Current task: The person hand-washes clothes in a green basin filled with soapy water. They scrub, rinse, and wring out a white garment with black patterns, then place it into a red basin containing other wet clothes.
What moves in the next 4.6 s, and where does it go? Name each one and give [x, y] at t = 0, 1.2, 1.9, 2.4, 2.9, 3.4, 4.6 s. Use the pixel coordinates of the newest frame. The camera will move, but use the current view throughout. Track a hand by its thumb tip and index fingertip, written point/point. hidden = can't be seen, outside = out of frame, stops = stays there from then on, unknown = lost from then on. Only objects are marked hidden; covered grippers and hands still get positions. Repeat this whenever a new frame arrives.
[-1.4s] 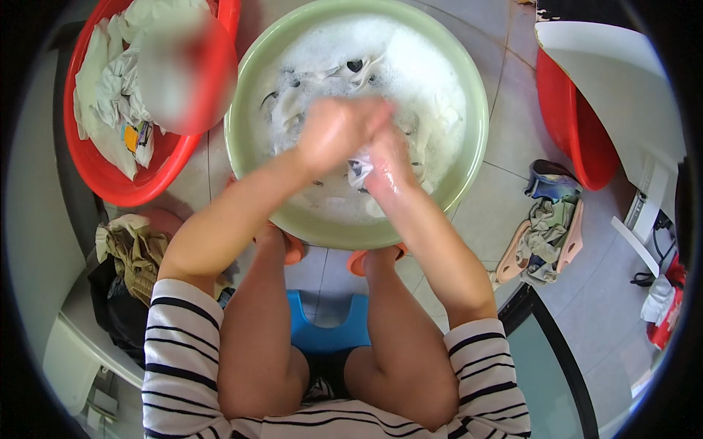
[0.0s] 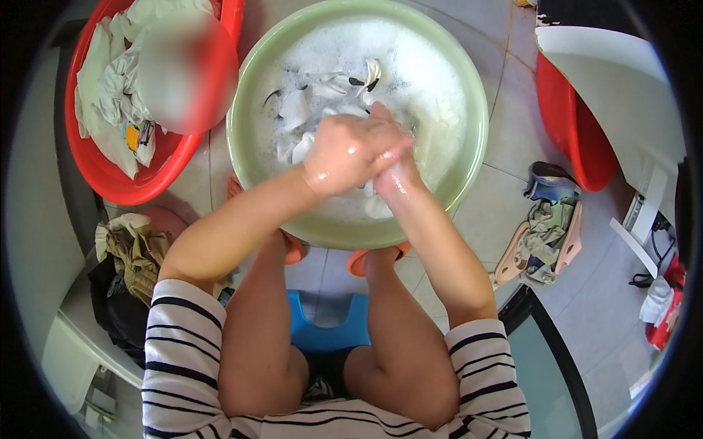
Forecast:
white garment with black hearts: [330, 137] [404, 204] [365, 137] [358, 144] [324, 136] [360, 150] [340, 148]
left hand: [404, 141]/[393, 136] [313, 146]/[324, 152] [349, 118]/[356, 112] [349, 86]/[342, 83] [405, 130]/[395, 130] [374, 85]/[371, 105] [401, 132]/[387, 132]
right hand: [383, 113]/[365, 114] [462, 268]/[471, 208] [417, 108]/[406, 87] [380, 87]/[382, 90] [385, 95]/[361, 96] [374, 89]/[358, 99] [382, 92]/[359, 94]

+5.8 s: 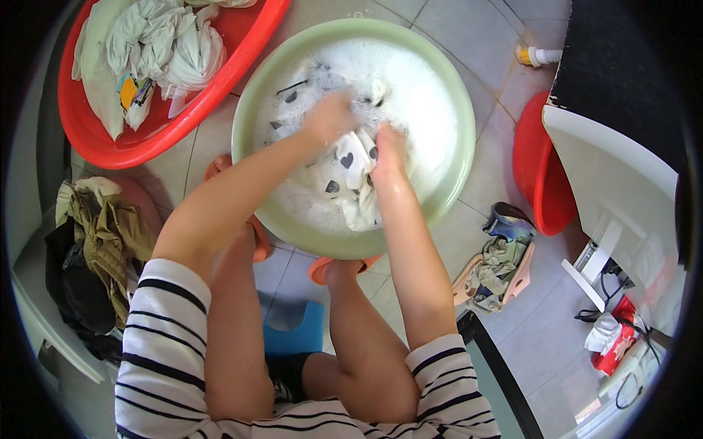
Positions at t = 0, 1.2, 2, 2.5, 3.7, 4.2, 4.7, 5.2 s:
white garment with black hearts: [351, 167] [360, 166] [351, 168] [339, 146] [338, 182] [349, 165] [345, 163] [346, 169]
left hand: [357, 117]/[357, 105] [330, 134]/[319, 133] [376, 116]/[364, 117] [411, 168]/[396, 160] [406, 155]/[392, 146] [373, 106]/[362, 121] [343, 116]/[339, 114] [394, 117]/[373, 122]
right hand: [376, 123]/[371, 124] [420, 146]/[410, 147] [384, 111]/[374, 113] [387, 130]/[368, 130] [371, 114]/[355, 113] [390, 116]/[362, 121] [371, 122]/[372, 124] [381, 115]/[356, 114]

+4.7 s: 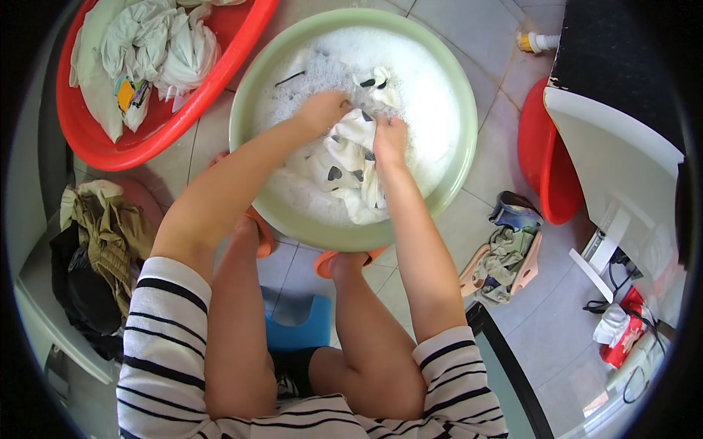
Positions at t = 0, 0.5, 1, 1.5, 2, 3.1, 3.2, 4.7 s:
white garment with black hearts: [351, 156] [352, 160] [341, 166] [348, 174] [363, 172] [356, 146] [356, 147] [367, 168]
left hand: [349, 110]/[345, 107] [398, 108]/[378, 114] [285, 160]/[312, 132] [255, 183]/[290, 157] [320, 156]/[321, 136] [353, 183]/[354, 151] [351, 181]/[353, 149] [297, 160]/[313, 136]
right hand: [377, 115]/[378, 117] [386, 107]/[361, 107] [386, 198]/[360, 210] [411, 187]/[413, 148] [309, 267]/[311, 232] [352, 216]/[356, 208] [361, 208]/[365, 199] [424, 195]/[426, 218]

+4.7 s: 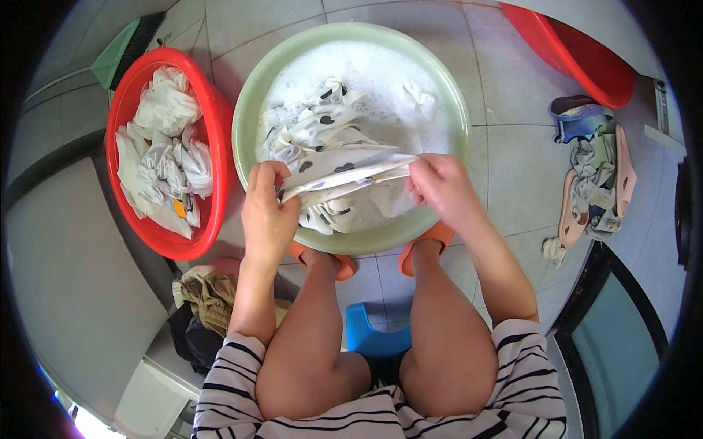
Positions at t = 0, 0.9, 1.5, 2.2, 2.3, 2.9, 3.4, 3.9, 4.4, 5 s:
white garment with black hearts: [341, 173] [346, 176] [341, 180] [348, 172] [343, 174] [318, 179] [344, 180] [353, 180] [342, 190] [318, 175]
left hand: [288, 198]/[285, 177] [336, 132]/[336, 129] [364, 127]/[360, 134] [324, 117]/[335, 126] [329, 123]/[327, 126] [380, 139]/[372, 143] [355, 126]/[355, 137] [354, 133]/[349, 117] [369, 121]/[366, 128] [390, 143]/[378, 150]
right hand: [416, 164]/[433, 185] [365, 122]/[373, 115] [362, 113]/[342, 122] [355, 126]/[357, 127] [355, 124]/[362, 127] [357, 116]/[348, 134] [366, 111]/[355, 120] [365, 118]/[367, 120] [355, 109]/[341, 121] [360, 129]/[348, 138]

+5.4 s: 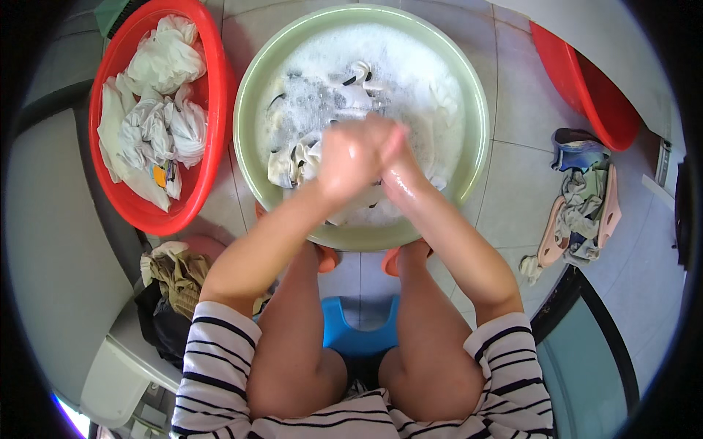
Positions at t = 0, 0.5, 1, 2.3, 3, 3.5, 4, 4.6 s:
white garment with black hearts: [319, 167] [349, 162] [344, 168] [350, 167] [318, 163] [350, 163] [353, 172] [345, 177]
left hand: [391, 120]/[378, 132] [339, 105]/[340, 106] [378, 108]/[367, 116] [341, 119]/[341, 99] [402, 139]/[386, 138] [355, 100]/[356, 103] [364, 120]/[360, 115] [383, 109]/[373, 119]
right hand: [371, 119]/[357, 128] [381, 108]/[373, 108] [370, 101]/[353, 108] [372, 109]/[372, 112] [379, 115]/[365, 125] [376, 107]/[366, 117] [372, 104]/[369, 104] [373, 113]/[360, 126]

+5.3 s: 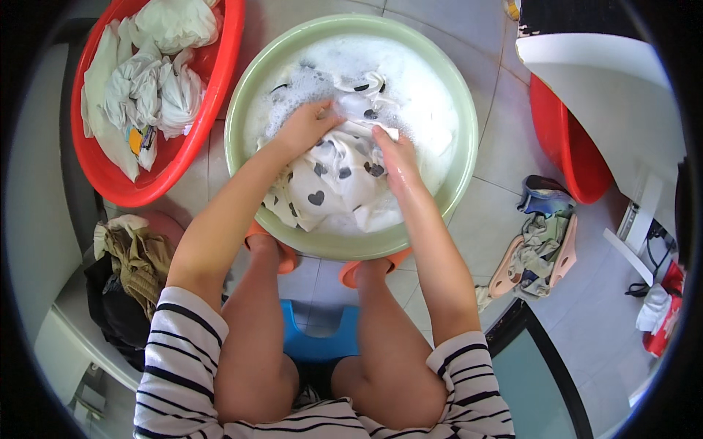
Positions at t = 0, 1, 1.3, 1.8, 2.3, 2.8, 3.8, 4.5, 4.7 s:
white garment with black hearts: [338, 170] [346, 179] [337, 172] [338, 185] [346, 189] [346, 182] [403, 186] [401, 206] [413, 212]
left hand: [342, 115]/[337, 113] [330, 164]/[330, 121] [354, 228]/[373, 203] [342, 139]/[343, 118] [361, 130]/[357, 118] [345, 109]/[340, 116] [312, 160]/[314, 139] [331, 178]/[334, 151] [342, 180]/[342, 166]
right hand: [374, 127]/[371, 126] [390, 170]/[402, 160] [345, 128]/[362, 102] [400, 223]/[392, 221] [372, 110]/[375, 113] [399, 124]/[384, 132] [516, 189]/[479, 150] [471, 280]/[474, 207] [499, 296]/[508, 216]

